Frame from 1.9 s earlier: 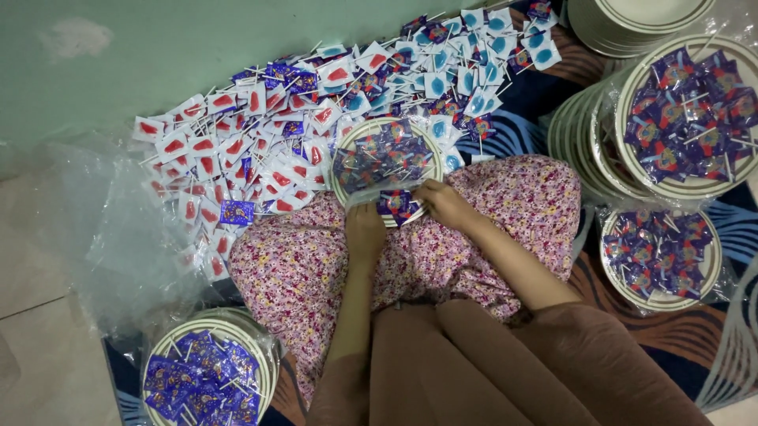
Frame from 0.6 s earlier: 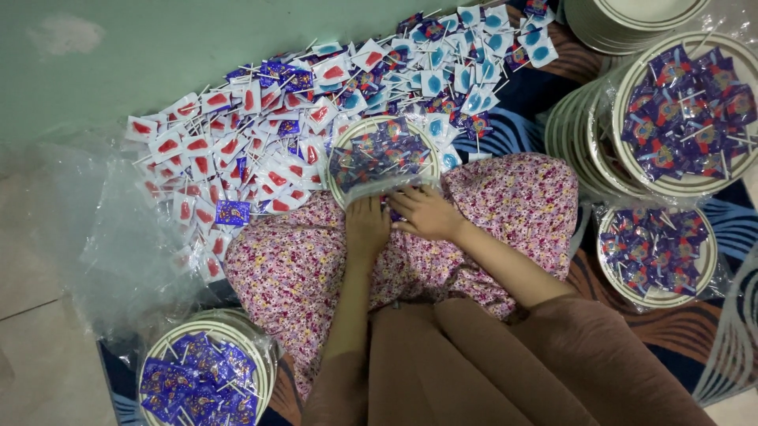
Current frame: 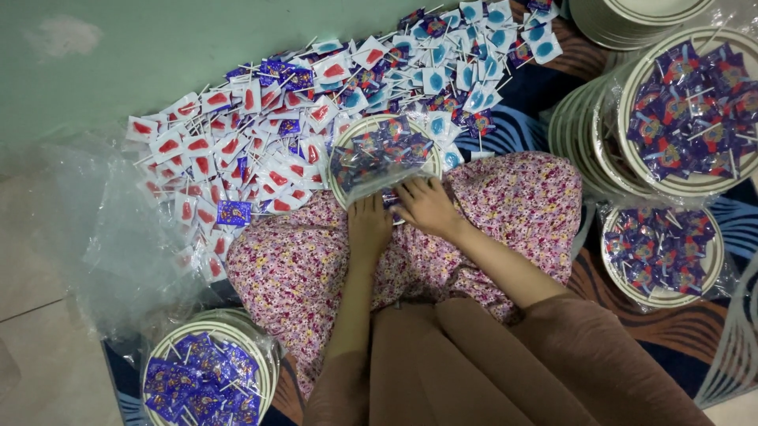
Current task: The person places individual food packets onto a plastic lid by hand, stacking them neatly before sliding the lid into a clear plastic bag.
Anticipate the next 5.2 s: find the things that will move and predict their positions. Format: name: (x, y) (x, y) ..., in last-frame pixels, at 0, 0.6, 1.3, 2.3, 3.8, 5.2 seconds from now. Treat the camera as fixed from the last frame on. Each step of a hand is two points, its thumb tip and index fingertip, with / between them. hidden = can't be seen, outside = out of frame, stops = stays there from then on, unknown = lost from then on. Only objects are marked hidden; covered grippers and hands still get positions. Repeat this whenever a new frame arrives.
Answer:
blue and white lollipop packet: (482, 155) (482, 155) (482, 155) hidden (478, 139) (468, 156)
left hand: (394, 210)/(379, 189) (389, 217)/(382, 195) (379, 206)/(381, 193) stops
right hand: (387, 209)/(393, 184) (405, 218)/(400, 206) (402, 211)/(397, 202) (462, 177)/(479, 131) (471, 138)/(485, 125) (475, 172)/(487, 161)

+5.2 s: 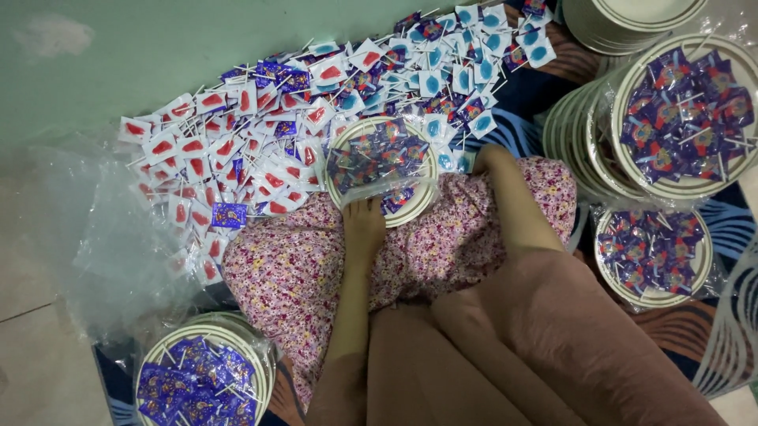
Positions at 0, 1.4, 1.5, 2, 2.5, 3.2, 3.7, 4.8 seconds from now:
blue and white lollipop packet: (465, 161) (393, 185) (395, 180) hidden hidden hidden hidden hidden
blue and white lollipop packet: hidden (456, 161) (456, 161) (456, 161) (456, 161) (457, 141) (457, 149) (448, 156)
right hand: (472, 176)/(484, 166) (378, 193)/(377, 195) (381, 189)/(379, 192) (387, 198)/(381, 190) (439, 163)/(458, 107) (446, 155)/(454, 138) (450, 164)/(446, 150) (439, 173)/(452, 149)

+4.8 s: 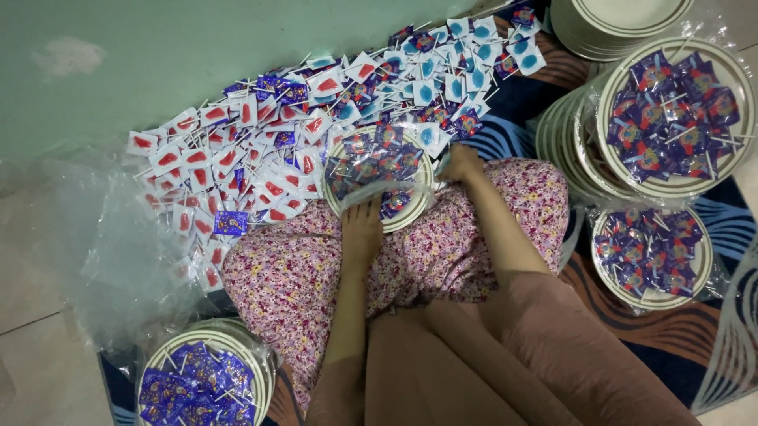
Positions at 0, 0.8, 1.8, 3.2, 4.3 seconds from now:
blue and white lollipop packet: (443, 166) (460, 148) (421, 199) hidden hidden
left hand: (379, 222)/(381, 192) (380, 218)/(382, 194) (380, 216)/(380, 194) (394, 204)/(382, 202) (398, 202)/(390, 195)
right hand: (436, 182)/(448, 159) (444, 161)/(454, 149) (414, 212)/(409, 206) (391, 215)/(391, 213) (396, 205)/(401, 193)

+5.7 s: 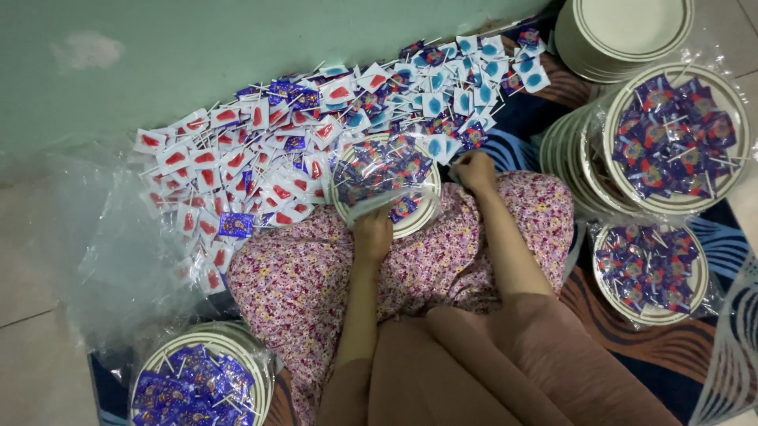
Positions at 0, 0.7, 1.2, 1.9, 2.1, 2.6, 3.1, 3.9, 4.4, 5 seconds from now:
blue and white lollipop packets: (439, 148) (444, 151) (448, 163) (442, 183) (424, 206) hidden hidden hidden hidden hidden
left hand: (390, 219)/(394, 203) (390, 220)/(395, 204) (389, 219)/(394, 202) (395, 227)/(397, 212) (377, 216)/(380, 209) (378, 221)/(378, 209) (381, 227)/(373, 226) (373, 223)/(372, 222) (382, 220)/(375, 218) (376, 223)/(376, 220)
right hand: (454, 168)/(454, 166) (440, 157)/(445, 154) (442, 156)/(448, 153) (437, 185)/(438, 169) (412, 217)/(406, 209) (387, 218)/(380, 214) (397, 214)/(394, 209) (386, 216)/(382, 215) (389, 222)/(382, 214) (461, 154)/(456, 125)

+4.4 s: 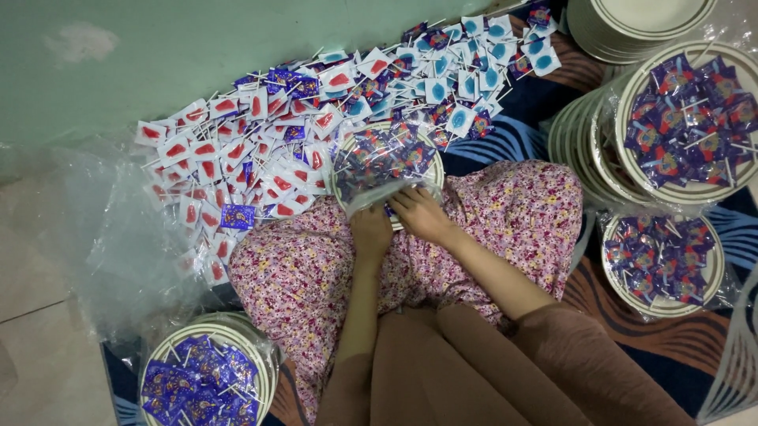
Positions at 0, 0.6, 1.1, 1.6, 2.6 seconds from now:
blue and purple lollipop packet: (461, 121) (459, 120) (458, 133) (459, 137) (476, 142)
right hand: (396, 212)/(388, 203) (470, 140)/(465, 111) (458, 148)/(452, 136) (447, 142)/(451, 143) (476, 128)/(486, 132)

